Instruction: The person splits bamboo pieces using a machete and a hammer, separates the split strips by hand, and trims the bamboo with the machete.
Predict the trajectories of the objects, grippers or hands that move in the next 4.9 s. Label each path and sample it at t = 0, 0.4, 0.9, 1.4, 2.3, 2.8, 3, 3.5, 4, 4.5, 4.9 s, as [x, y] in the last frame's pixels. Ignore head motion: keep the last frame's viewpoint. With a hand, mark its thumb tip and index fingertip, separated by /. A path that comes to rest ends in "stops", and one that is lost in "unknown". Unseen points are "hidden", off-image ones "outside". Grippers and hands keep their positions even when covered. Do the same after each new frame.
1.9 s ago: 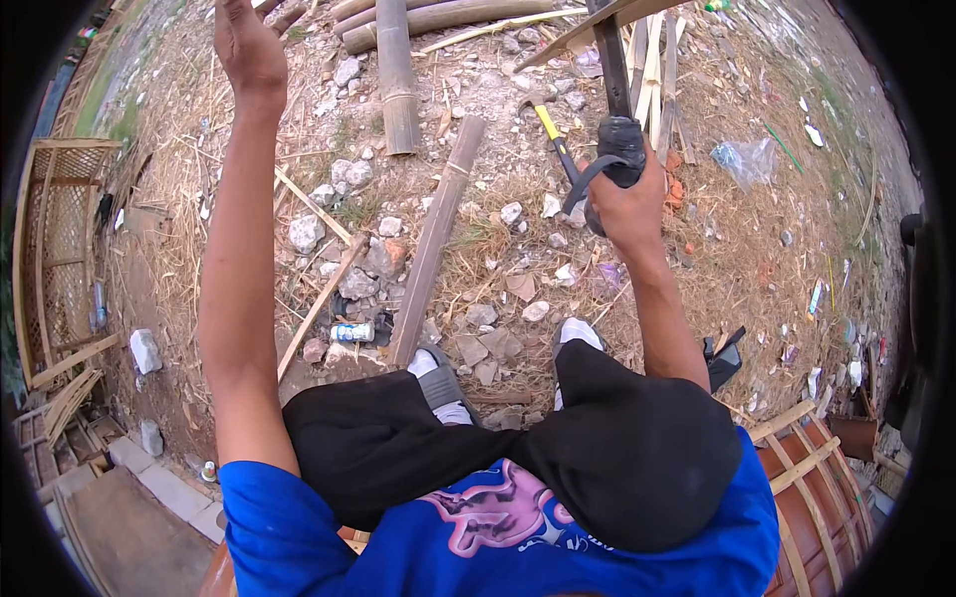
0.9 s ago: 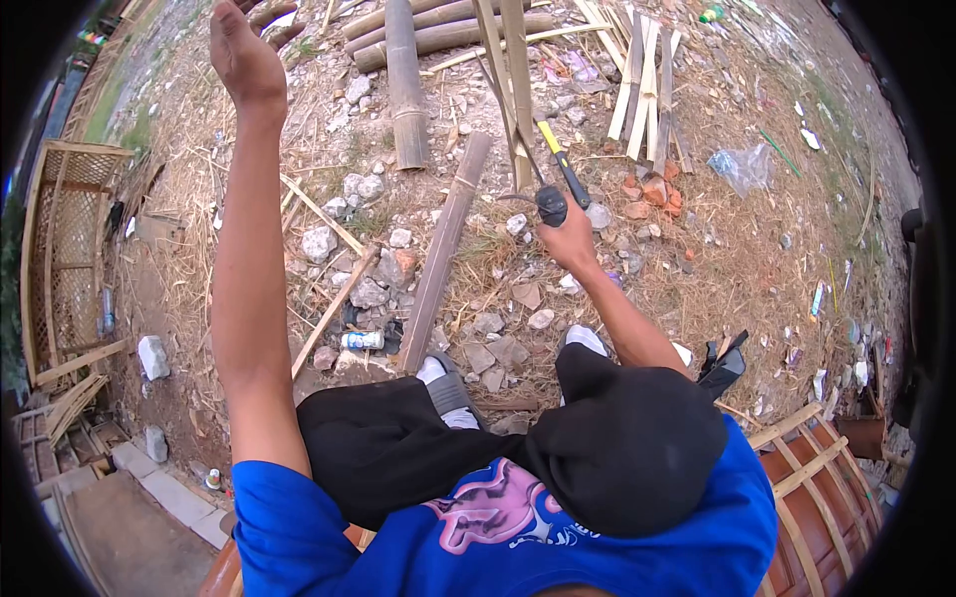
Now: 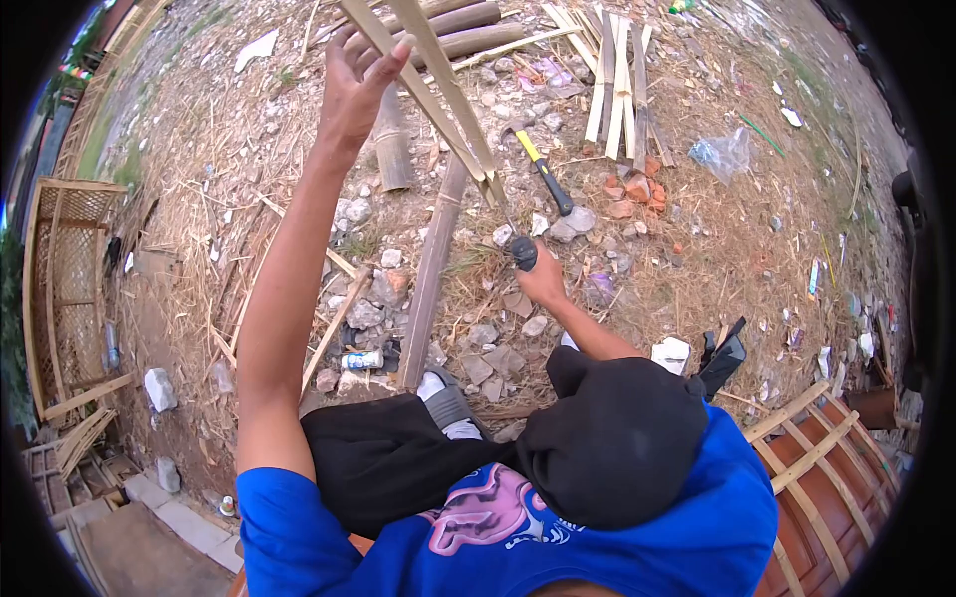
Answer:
machete: [505, 213] [511, 216] [513, 211] [509, 213] [508, 222] [519, 238] [526, 211] [578, 150] [585, 145] [664, 157] [694, 172]
narrow bamboo strip with grey bark: [423, 97] [453, 108] [447, 106] [426, 107] [426, 111] [395, 91] [368, 75] [473, 167] [509, 178] [462, 98] [455, 79]
narrow pale bamboo strip: [450, 90] [479, 102] [477, 100] [486, 96] [523, 120] stops
left hand: [409, 51]/[356, 31] [474, 9]/[467, 12] [460, 11]/[450, 1] [412, 14]/[410, 4] [411, 15]/[424, 51] outside/[362, 13] outside/[307, 1] [551, 114]/[529, 107] [591, 135]/[573, 143] outside [486, 39]/[444, 28]
right hand: [521, 268]/[525, 248] [531, 271]/[530, 252] [538, 269]/[533, 248] [534, 268]/[530, 250] [526, 267]/[528, 249] [538, 287]/[541, 268] [546, 278]/[551, 258] [567, 249]/[570, 238] [573, 255]/[568, 229] [606, 234]/[618, 200] [626, 210]/[641, 198]

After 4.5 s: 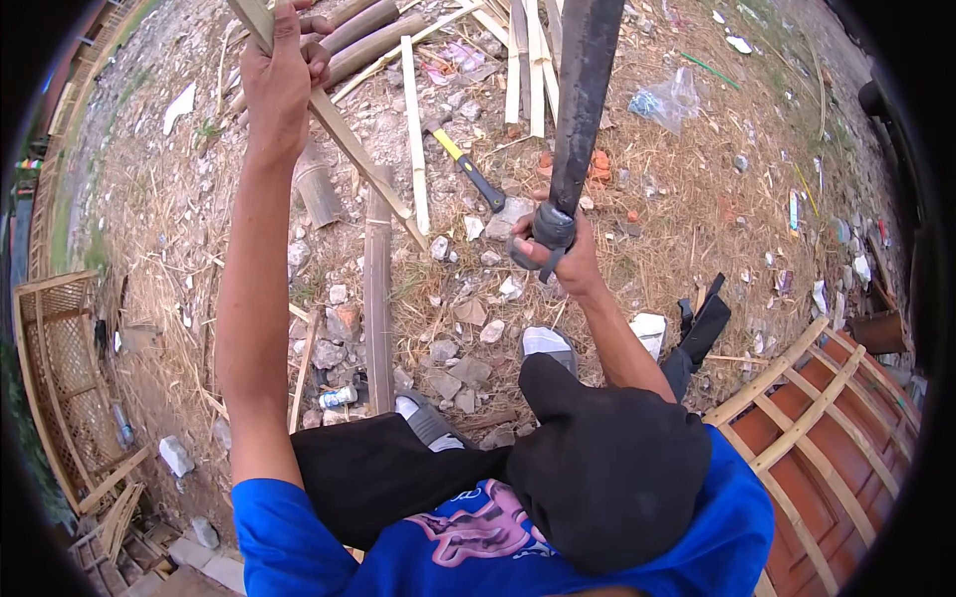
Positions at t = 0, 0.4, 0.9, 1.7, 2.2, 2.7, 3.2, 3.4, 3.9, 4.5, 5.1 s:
machete: [577, 134] [626, 137] [634, 74] [562, 149] [556, 149] [474, 150] [464, 171] [476, 179] [470, 153] [538, 143] [556, 156]
narrow bamboo strip with grey bark: [341, 131] [343, 104] [366, 143] stops
left hand: [284, 9]/[311, 5] [338, 65]/[302, 64] [291, 190]/[275, 172] [286, 332]/[281, 315] [376, 303]/[367, 282] [488, 166]/[474, 170] [494, 180]/[484, 174] [505, 189]/[495, 184] [479, 206]/[462, 196] [286, 281]/[293, 274] [361, 329]/[348, 322]
right hand: [521, 244]/[533, 198] [553, 200]/[569, 182] [547, 120]/[566, 98] [517, 214]/[530, 197] [511, 214]/[525, 199] [487, 233]/[501, 209] [499, 227]/[509, 209] [503, 229]/[510, 210] [491, 233]/[496, 217] [500, 217]/[503, 196] [507, 223]/[515, 200]

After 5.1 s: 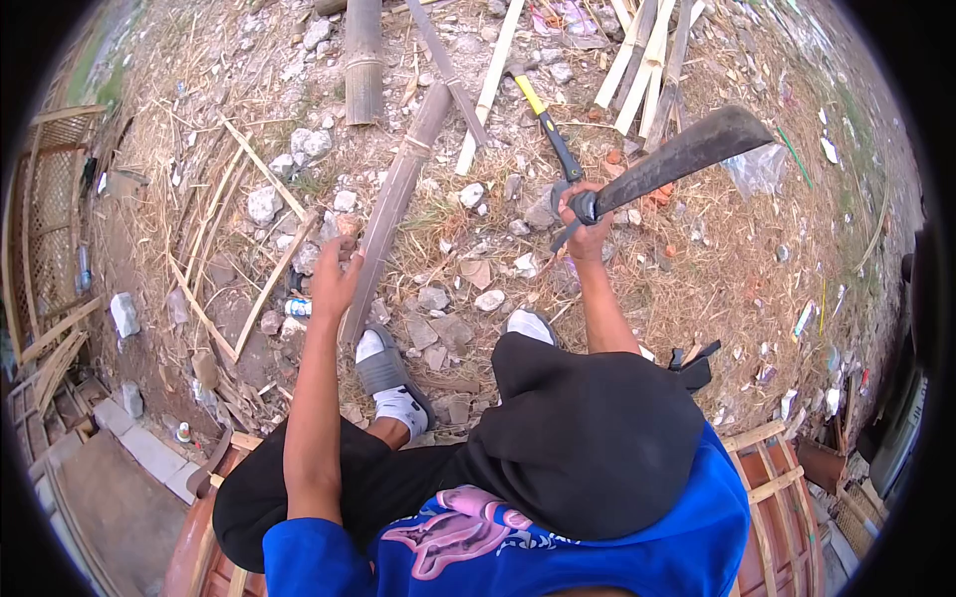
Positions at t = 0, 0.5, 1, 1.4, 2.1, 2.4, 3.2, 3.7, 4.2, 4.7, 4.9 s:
machete: [650, 172] [623, 191] [513, 205] [465, 240] [473, 246] [473, 246] [473, 246] [473, 246] [471, 253] [496, 278] [531, 258]
narrow bamboo strip with grey bark: [447, 67] [447, 67] [447, 67] [447, 67] [429, 24] [478, 42] [657, 55] [680, 72] stops
narrow pale bamboo strip: [494, 75] [494, 75] [494, 75] [494, 75] [494, 61] [559, 77] [675, 101] [676, 127] stops
wide half-split bamboo piece: [391, 206] [386, 195] [282, 214] [186, 237] [152, 248] [184, 235] [234, 227] [229, 192] [218, 75] [268, 11] outside
left hand: [360, 251]/[348, 238] [367, 274]/[343, 242] [219, 306]/[207, 252] [173, 415]/[134, 362] [183, 455]/[136, 410] [182, 441]/[140, 389] [194, 436]/[153, 378] [200, 408]/[171, 346] [227, 214]/[237, 168] [280, 71]/[287, 61] [304, 33]/[292, 15]
right hand: [560, 206]/[578, 187] [580, 262]/[593, 248] [542, 283]/[558, 256] [491, 265]/[513, 228] [464, 116]/[499, 81] [544, 150]/[573, 110] [664, 148]/[677, 135] [611, 183]/[632, 160] [515, 299]/[521, 257] [546, 324]/[554, 288] [570, 328]/[577, 289]

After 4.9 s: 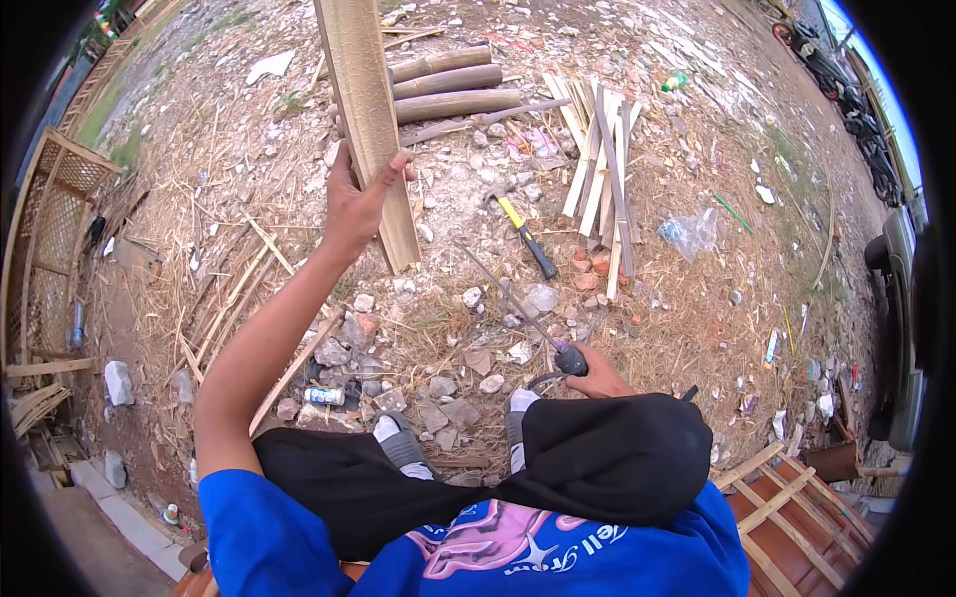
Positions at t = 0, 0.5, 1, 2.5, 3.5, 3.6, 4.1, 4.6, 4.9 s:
machete: [530, 321] [572, 282] [577, 150] [509, 150] [564, 151] [541, 155] [552, 160] [540, 160] [548, 166]
wide half-split bamboo piece: [366, 119] [392, 143] [465, 153] [475, 161] [497, 116] [487, 143] [503, 162] [492, 164] [498, 168]
left hand: [404, 157]/[387, 142] [428, 157]/[415, 152] [485, 178]/[476, 170] [495, 201]/[483, 168] [539, 125]/[536, 125] [535, 157]/[524, 138] [520, 206]/[509, 198] [519, 194]/[506, 198] [521, 202]/[515, 196]
right hand: [564, 379]/[565, 351] [574, 355]/[580, 342] [540, 276]/[559, 242] [491, 264]/[507, 238] [512, 260]/[535, 229] [509, 263]/[528, 240] [514, 276]/[524, 255] [514, 272]/[529, 256] [518, 283]/[530, 268]

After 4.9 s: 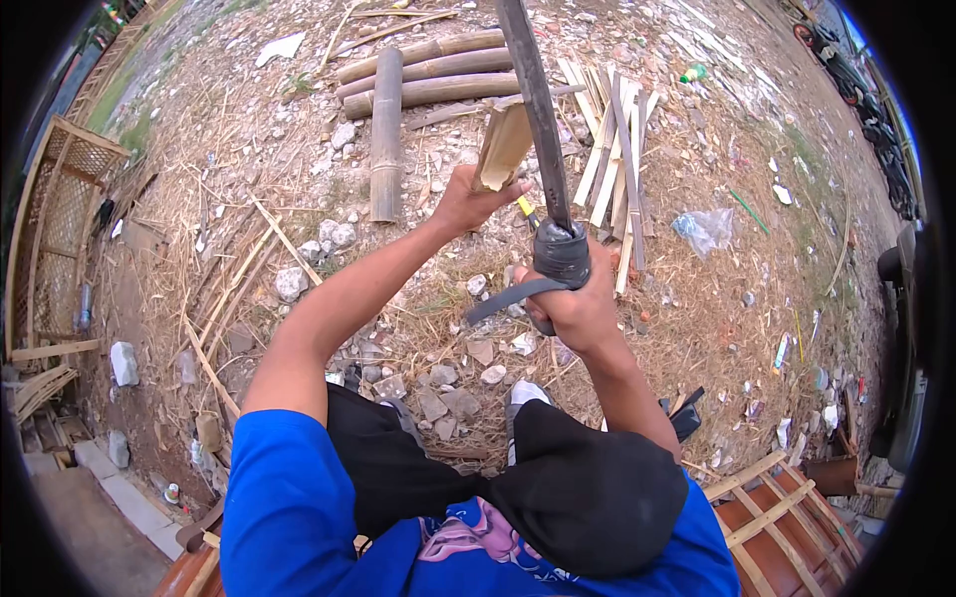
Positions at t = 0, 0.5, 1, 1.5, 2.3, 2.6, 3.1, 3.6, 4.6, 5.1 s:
machete: [548, 149] [546, 146] [534, 142] [560, 144] [563, 140] [551, 162] [544, 172] [528, 141] [550, 109] [550, 106]
wide half-split bamboo piece: [503, 152] [498, 125] [504, 143] [512, 144] [511, 154] [508, 157] [509, 161] [499, 141] [500, 126] [494, 117]
left hand: [527, 188]/[521, 182] [534, 168]/[522, 158] [496, 186]/[497, 175] [493, 189]/[499, 177] [493, 191]/[495, 180] [493, 191]/[498, 183] [492, 197]/[495, 184] [495, 183]/[493, 172] [490, 172]/[475, 136] [498, 154]/[488, 146]
right hand: [516, 276]/[530, 260] [506, 263]/[527, 242] [509, 261]/[529, 247] [539, 259]/[550, 235] [581, 265]/[591, 244] [526, 291]/[549, 263] [511, 301]/[548, 250] [501, 250]/[542, 208] [517, 162]/[532, 153] [517, 180]/[533, 172]

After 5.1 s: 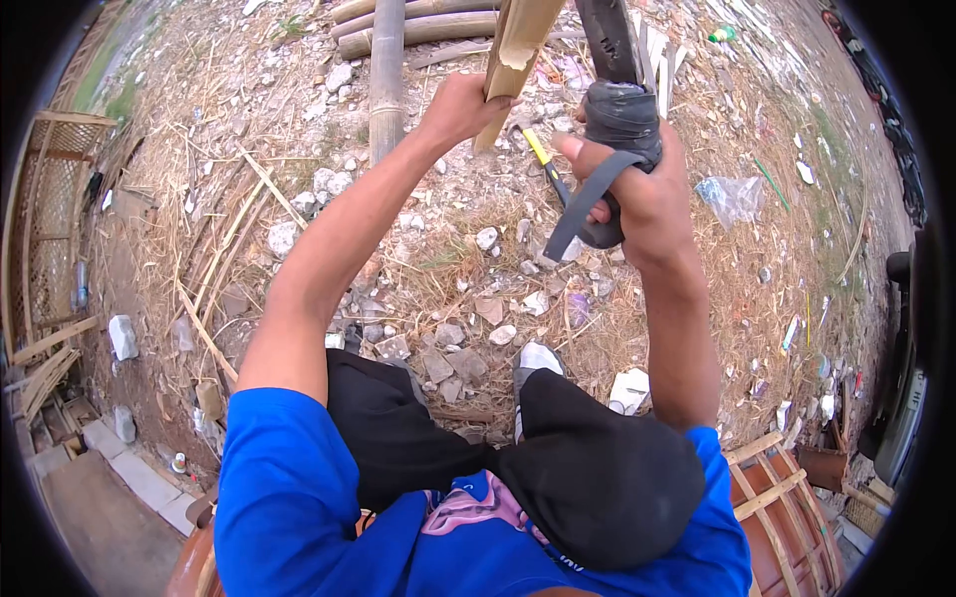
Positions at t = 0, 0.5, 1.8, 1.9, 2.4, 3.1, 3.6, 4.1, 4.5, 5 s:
machete: [612, 52] [624, 57] [700, 48] [625, 57] [670, 44] [596, 100] [561, 103] [593, 95] [574, 113] [637, 171]
wide half-split bamboo piece: [515, 57] [539, 67] [548, 61] [545, 70] [544, 56] [529, 93] [509, 91] [524, 89] [509, 104] [559, 174]
left hand: [519, 99]/[507, 89] [504, 165]/[490, 111] [540, 119]/[527, 84] [506, 163]/[496, 96] [539, 150]/[518, 80] [520, 161]/[500, 90] [548, 126]/[531, 124] [555, 132]/[534, 125] [543, 128]/[530, 122] [542, 187]/[560, 167]
right hand: [564, 143]/[581, 132] [575, 152]/[594, 153] [617, 126]/[631, 106] [572, 149]/[591, 142] [596, 130]/[618, 145] [542, 210]/[563, 184] [536, 252]/[560, 232] [571, 251]/[593, 223] [553, 294]/[589, 223] [666, 379]/[685, 349]

